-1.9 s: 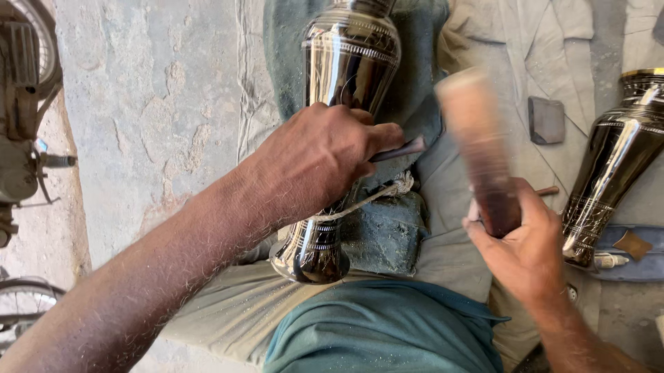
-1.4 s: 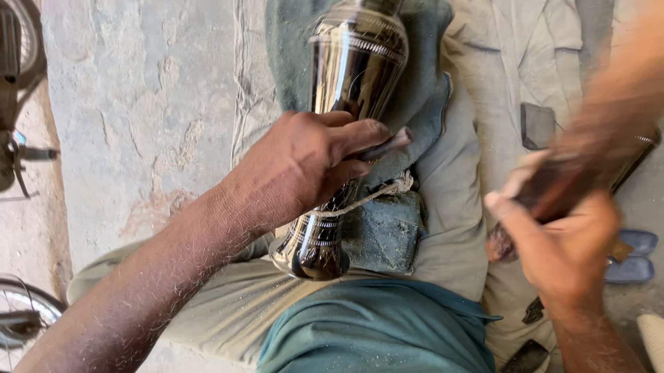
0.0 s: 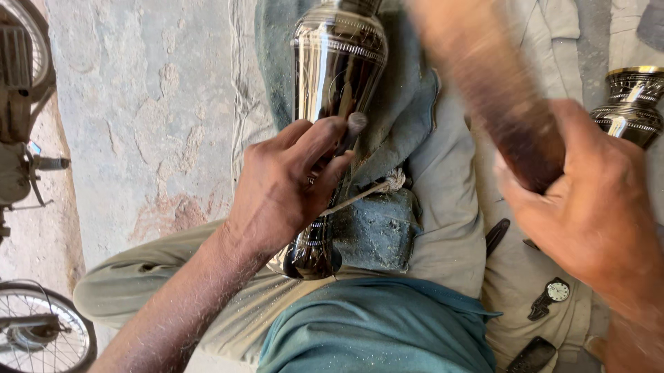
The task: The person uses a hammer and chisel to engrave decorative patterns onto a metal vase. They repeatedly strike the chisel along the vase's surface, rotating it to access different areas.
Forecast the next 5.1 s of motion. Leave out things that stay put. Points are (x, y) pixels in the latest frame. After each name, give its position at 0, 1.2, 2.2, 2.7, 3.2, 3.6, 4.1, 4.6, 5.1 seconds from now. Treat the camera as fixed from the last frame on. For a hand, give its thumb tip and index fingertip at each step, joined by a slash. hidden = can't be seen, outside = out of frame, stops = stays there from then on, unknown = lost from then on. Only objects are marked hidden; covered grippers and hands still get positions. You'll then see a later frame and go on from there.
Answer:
steel chisel: (347, 140) (311, 252) (372, 133) (360, 146) (324, 115) (332, 115) (329, 129) (351, 134) (302, 200)
wooden mallet stick: (498, 93) (400, 219) (485, 135) (542, 119) (613, 132) (564, 19) (477, 55) (481, 134) (472, 222)
left hand: (346, 160)/(345, 126) (327, 255)/(314, 238) (356, 152)/(382, 113) (351, 152)/(391, 124) (333, 142)/(330, 114) (335, 143)/(329, 96) (336, 151)/(323, 113) (346, 160)/(349, 120) (325, 220)/(318, 202)
right hand: (509, 174)/(513, 130) (386, 264)/(391, 230) (495, 209)/(512, 178) (475, 199)/(490, 185) (540, 173)/(550, 177) (476, 124)/(503, 110) (520, 146)/(480, 119) (521, 200)/(539, 169) (452, 246)/(475, 207)

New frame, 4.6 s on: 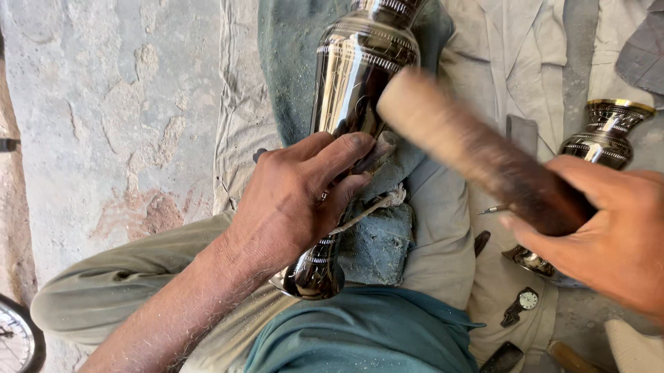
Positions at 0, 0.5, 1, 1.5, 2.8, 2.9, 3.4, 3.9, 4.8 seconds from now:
large engraved metal vase: (348, 116) (348, 116) (348, 116) (348, 116) (348, 116) (352, 126) (357, 135) (357, 135) (336, 127)
steel chisel: (371, 157) (319, 225) (382, 275) (385, 264) (305, 262) (279, 228) (302, 180) (318, 61) (321, 84)
wooden mallet stick: (488, 161) (465, 240) (400, 242) (400, 242) (400, 242) (400, 242) (410, 229) (541, 188) (428, 98)
left hand: (363, 183)/(371, 143) (343, 248)/(338, 230) (373, 294)/(384, 267) (377, 286)/(388, 257) (335, 273)/(317, 257) (312, 240)/(293, 224) (322, 204)/(312, 201) (342, 95)/(355, 30) (323, 120)/(318, 75)
right hand: (517, 225)/(537, 198) (444, 261)/(466, 224) (376, 337)/(370, 330) (322, 324)/(301, 317) (379, 297)/(376, 248) (356, 282)/(362, 254) (434, 263)/(435, 235) (513, 261)/(562, 190) (423, 165)/(431, 123)

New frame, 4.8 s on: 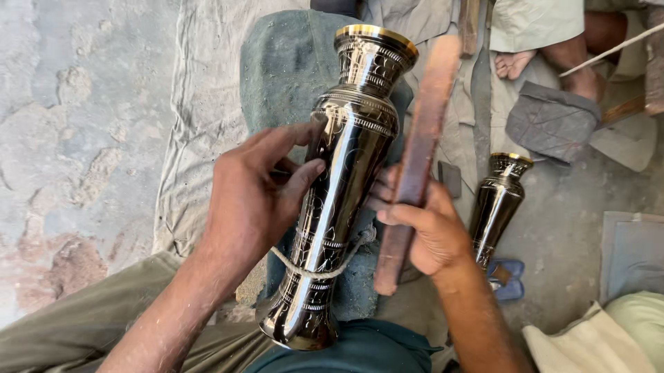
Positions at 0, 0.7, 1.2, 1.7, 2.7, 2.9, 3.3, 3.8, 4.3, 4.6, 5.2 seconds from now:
steel chisel: (314, 143) (377, 148) (418, 190) (416, 190) (350, 138) (335, 137) (332, 142) (326, 136) (364, 136) (388, 137) (411, 168)
wooden mallet stick: (417, 166) (511, 202) (490, 253) (530, 249) (527, 74) (544, 49) (469, 81) (540, 44) (481, 103) (571, 129) (551, 205)
left hand: (314, 174)/(312, 135) (377, 176)/(391, 144) (396, 183)/(421, 173) (399, 173)/(432, 165) (357, 167)/(351, 122) (350, 165)/(335, 126) (347, 162)/(328, 139) (350, 153)/(323, 150) (371, 160)/(361, 122) (385, 167)/(386, 125) (391, 172)/(419, 149)
right hand: (392, 213)/(395, 177) (462, 260)/(479, 213) (425, 279)/(446, 270) (441, 267)/(456, 261) (513, 152)/(521, 147) (511, 135)/(518, 121) (484, 124)/(481, 77) (502, 121)/(494, 70) (525, 166)/(534, 131) (515, 213)/(534, 175) (472, 262)/(488, 253)

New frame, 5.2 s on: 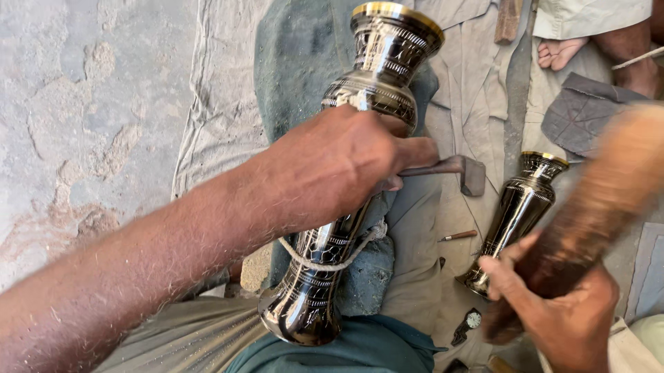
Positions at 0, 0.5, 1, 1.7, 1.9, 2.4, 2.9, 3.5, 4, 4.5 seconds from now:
steel chisel: (423, 168) (420, 206) (409, 230) (420, 186) (415, 154) (353, 136) (388, 148) (265, 18) (383, 64) (398, 78)
wooden mallet stick: (576, 223) (509, 281) (466, 288) (584, 230) (596, 185) (415, 93) (527, 133) (527, 228) outside (506, 35)
left hand: (400, 170)/(434, 147) (395, 201)/(436, 187) (399, 211)/(431, 220) (408, 184)/(457, 171) (396, 174)/(425, 140) (364, 158)/(349, 116) (388, 176)/(399, 127) (314, 74)/(302, 26) (400, 101)/(370, 86) (405, 100)/(397, 51)
right hand: (483, 269)/(502, 262) (429, 296)/(454, 282) (419, 291)/(438, 292) (490, 252)/(518, 233) (520, 221)/(536, 186) (507, 125)/(479, 72) (527, 196)/(534, 164) (455, 253)/(479, 236) (561, 184)/(598, 141) (619, 89)/(610, 0)

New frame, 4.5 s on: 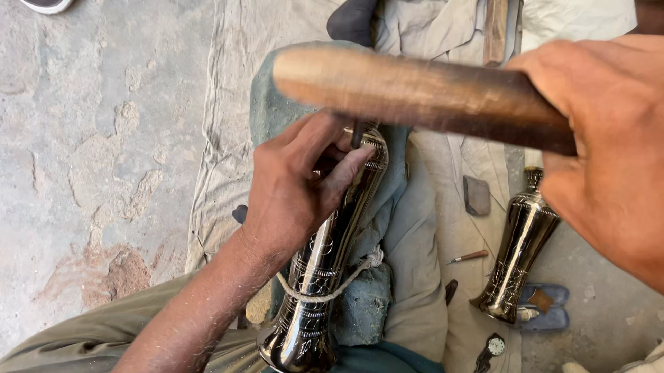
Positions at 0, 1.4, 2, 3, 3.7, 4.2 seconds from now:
steel chisel: (357, 135) (350, 106) (349, 121) (377, 129) (319, 113) (318, 117)
wooden mallet stick: (441, 95) (578, 109) (509, 38) (597, 121) (478, 8) (555, 4)
left hand: (367, 152)/(353, 114) (361, 144)/(356, 91) (361, 151)/(348, 107) (367, 158)/(390, 112) (340, 145)/(319, 99) (345, 143)/(326, 100)
right hand: (544, 135)/(516, 67) (512, 190)/(532, 166) (552, 107)/(512, 81) (507, 147)/(530, 111) (453, 42)/(428, 10) (538, 67)/(536, 70)

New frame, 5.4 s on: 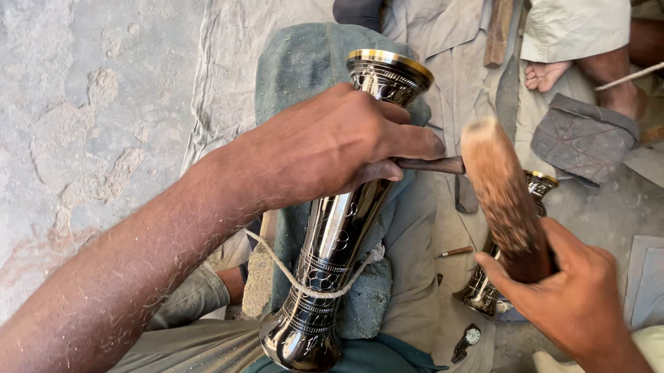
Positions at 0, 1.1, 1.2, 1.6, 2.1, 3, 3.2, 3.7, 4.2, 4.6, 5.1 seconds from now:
steel chisel: (423, 165) (372, 123) (374, 123) (386, 116) (426, 134) (410, 106) (403, 108) (400, 110) (401, 125) (305, 190) (302, 173)
wooden mallet stick: (506, 202) (624, 72) (566, 75) (613, 226) (631, 135) (609, 240) (652, 224) (651, 140) (492, 211) (418, 170) (474, 200)
left hand: (405, 178)/(443, 147) (380, 158)/(369, 107) (381, 160)/(374, 113) (391, 148)/(379, 116) (417, 163)/(428, 118) (413, 145)/(410, 113) (399, 140)/(383, 112) (403, 144)/(399, 107) (411, 146)/(427, 107) (303, 215)/(304, 181) (308, 188)/(316, 172)
right hand: (485, 269)/(513, 249) (558, 144)/(572, 120) (561, 147)/(574, 106) (572, 173)/(588, 119) (544, 207)/(564, 198) (529, 240)/(549, 231) (584, 215)/(621, 155) (536, 193)/(549, 152) (451, 254)/(466, 233) (378, 222)/(385, 184) (400, 273)/(409, 239)

